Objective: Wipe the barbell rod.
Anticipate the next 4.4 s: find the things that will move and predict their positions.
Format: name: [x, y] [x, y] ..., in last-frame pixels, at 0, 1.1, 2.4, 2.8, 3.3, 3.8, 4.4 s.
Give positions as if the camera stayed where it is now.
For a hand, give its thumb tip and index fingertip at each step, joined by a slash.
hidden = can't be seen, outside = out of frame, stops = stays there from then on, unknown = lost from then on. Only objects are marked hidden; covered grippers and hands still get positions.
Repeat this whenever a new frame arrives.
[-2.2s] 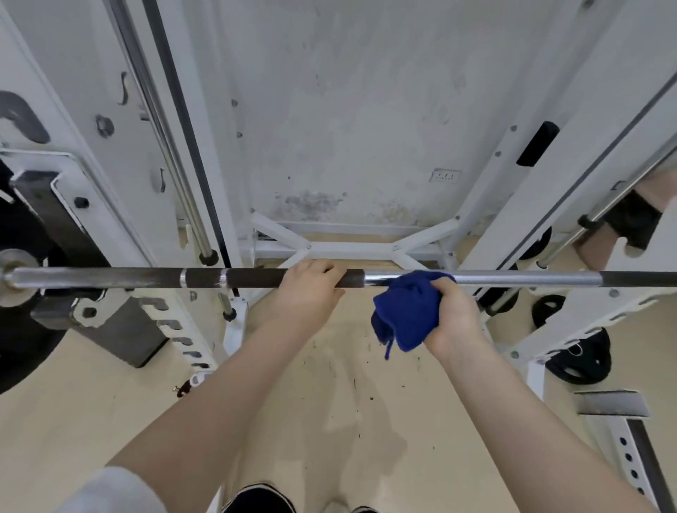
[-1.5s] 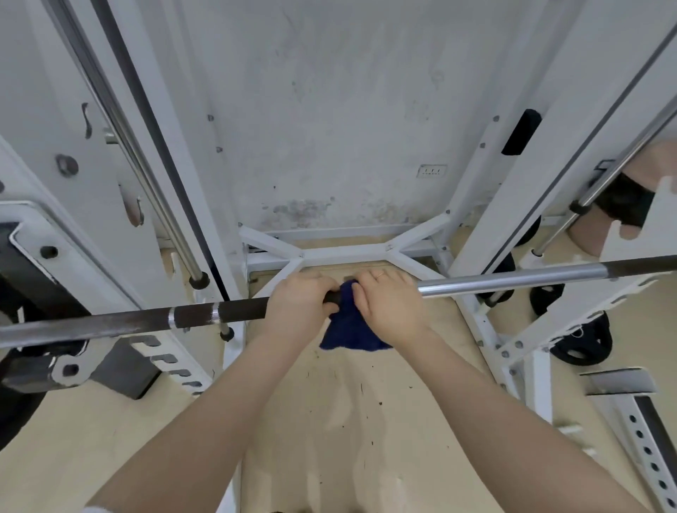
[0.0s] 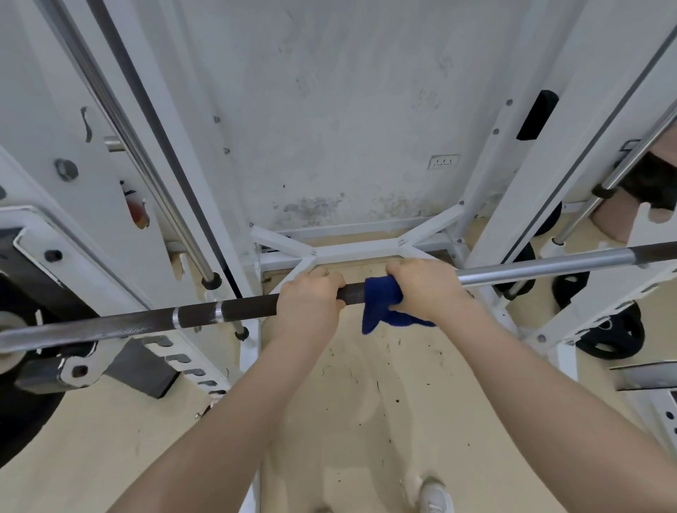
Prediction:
blue cleaning cloth: [387, 303] [434, 308] [580, 266] [582, 269] [554, 278] [424, 291] [525, 283]
left hand: [339, 290]/[341, 280] [412, 287]/[413, 261] [508, 274]/[493, 262] [508, 274]/[494, 260] [481, 266]/[480, 235] [382, 261]/[383, 252] [469, 273]/[457, 250]
right hand: [386, 296]/[393, 281] [413, 290]/[418, 272] [564, 277]/[576, 264] [599, 234]/[602, 258] [558, 238]/[570, 265] [371, 295]/[379, 293] [525, 274]/[527, 261]

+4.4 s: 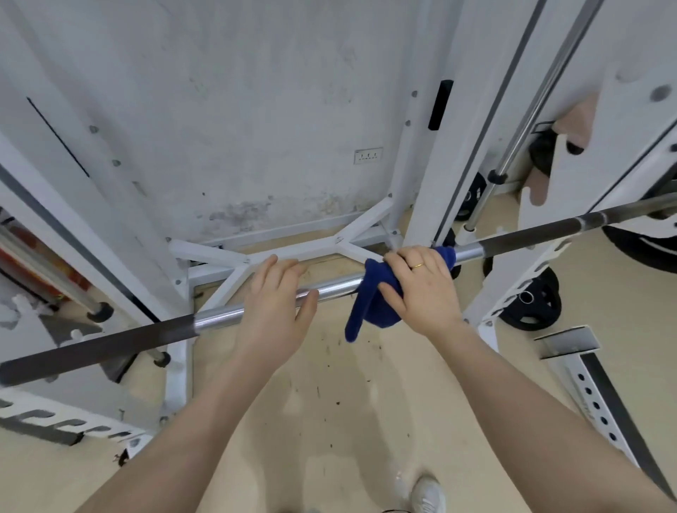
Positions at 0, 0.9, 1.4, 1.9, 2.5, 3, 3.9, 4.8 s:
blue cleaning cloth: [385, 290] [514, 258] [510, 253] [497, 260] [523, 254] [537, 251] [586, 240] [599, 238]
left hand: [312, 290]/[303, 265] [469, 252]/[453, 242] [469, 252]/[455, 247] [474, 250]/[458, 244] [477, 250]/[462, 243] [466, 253]/[455, 248] [562, 233]/[553, 211] [555, 230]/[549, 221]
right hand: [381, 281]/[388, 266] [508, 221]/[503, 239] [477, 228]/[478, 242] [486, 235]/[488, 245] [529, 215]/[523, 231] [534, 210]/[526, 227] [590, 206]/[587, 206] [611, 180]/[596, 191]

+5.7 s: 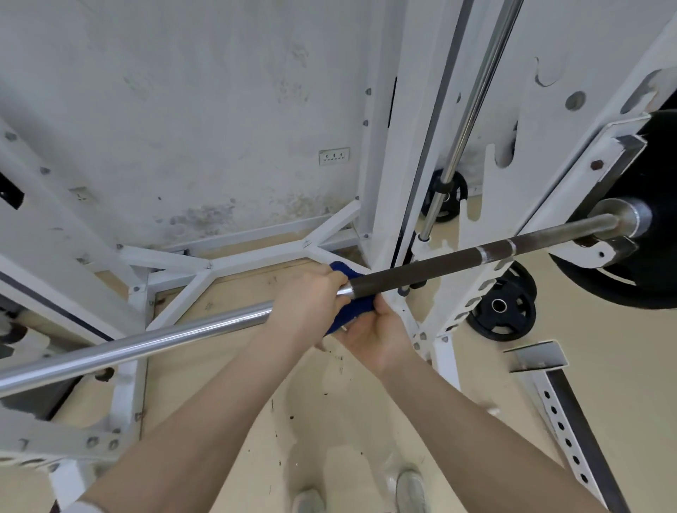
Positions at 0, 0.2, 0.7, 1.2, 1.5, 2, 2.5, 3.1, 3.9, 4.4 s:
blue cleaning cloth: [351, 300] [377, 276] [385, 290] [392, 293] [404, 290] [473, 277] [531, 264] [514, 266] [539, 239] [544, 241]
left hand: [347, 287]/[343, 284] [348, 288]/[344, 286] [346, 288]/[342, 284] [347, 287]/[346, 285] [357, 280]/[353, 281] [433, 268]/[423, 258] [484, 255]/[475, 234] [482, 256]/[470, 243] [483, 257]/[472, 240] [486, 257]/[476, 242]
right hand: [373, 291]/[345, 283] [403, 284]/[384, 269] [404, 294]/[393, 280] [409, 279]/[404, 281] [435, 280]/[412, 273] [486, 281]/[478, 263] [530, 268]/[534, 256] [531, 257]/[525, 250] [544, 249]/[533, 230] [551, 215]/[541, 206]

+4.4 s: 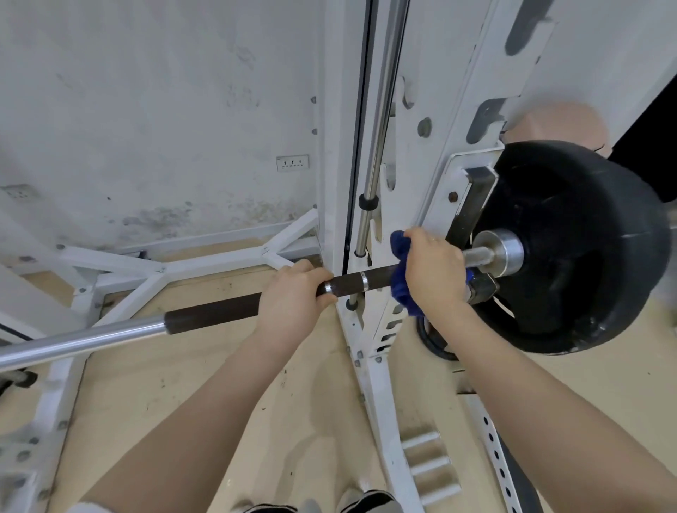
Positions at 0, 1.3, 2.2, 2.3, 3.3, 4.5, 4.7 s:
blue cleaning cloth: [410, 273] [268, 299] [641, 432] [647, 420] outside [637, 211] [675, 201]
left hand: [335, 289]/[332, 271] [183, 289]/[204, 263] [509, 345]/[517, 314] [512, 329]/[519, 298] outside [647, 225]/[633, 215] [648, 229]/[631, 208]
right hand: [417, 246]/[410, 235] [273, 312]/[267, 284] outside outside outside [626, 214]/[616, 216] [662, 193]/[664, 203]

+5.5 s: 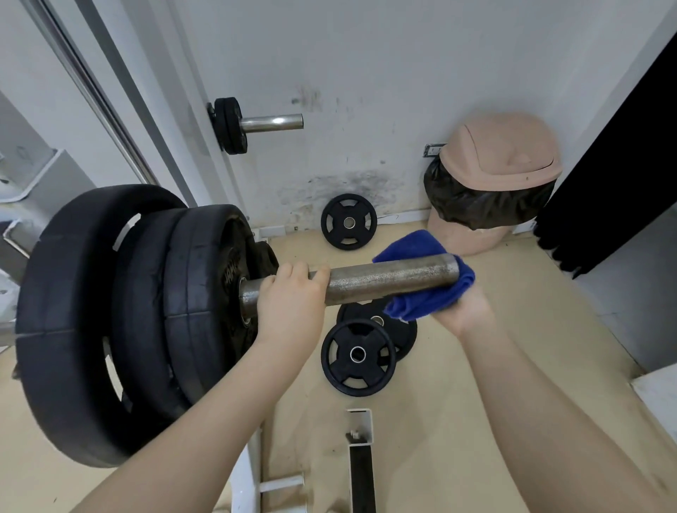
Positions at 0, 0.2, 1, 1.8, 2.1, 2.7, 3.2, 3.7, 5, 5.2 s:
blue cleaning cloth: [425, 279] [379, 304] [424, 269] [306, 276] [306, 284] [304, 287] [290, 338] [289, 326] [423, 245] [428, 254]
left hand: [316, 286]/[323, 254] [317, 287]/[322, 254] [312, 293]/[323, 241] [228, 285]/[202, 243] [223, 287]/[200, 248] [224, 289]/[196, 243] [226, 294]/[194, 246] [219, 286]/[196, 240] [321, 313]/[323, 284] [323, 314]/[324, 284]
right hand: [449, 279]/[437, 268] [395, 286]/[379, 279] [418, 267]/[437, 237] [275, 304]/[270, 281] [258, 302]/[258, 292] [292, 334]/[268, 308] [304, 321]/[289, 316] [307, 301]/[301, 294] [431, 232]/[427, 237] [426, 267]/[419, 269]

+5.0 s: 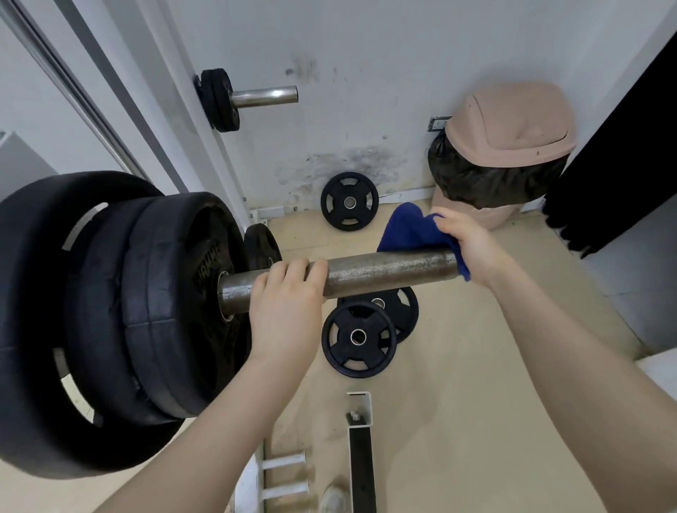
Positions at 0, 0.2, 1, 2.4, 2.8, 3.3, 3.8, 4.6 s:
blue cleaning cloth: [420, 234] [426, 244] [370, 263] outside outside outside outside outside
left hand: [309, 309]/[311, 278] [312, 309]/[312, 277] [280, 277]/[284, 243] outside outside outside outside outside
right hand: [430, 219]/[424, 225] [423, 259]/[415, 260] [320, 270]/[316, 258] outside outside outside outside outside

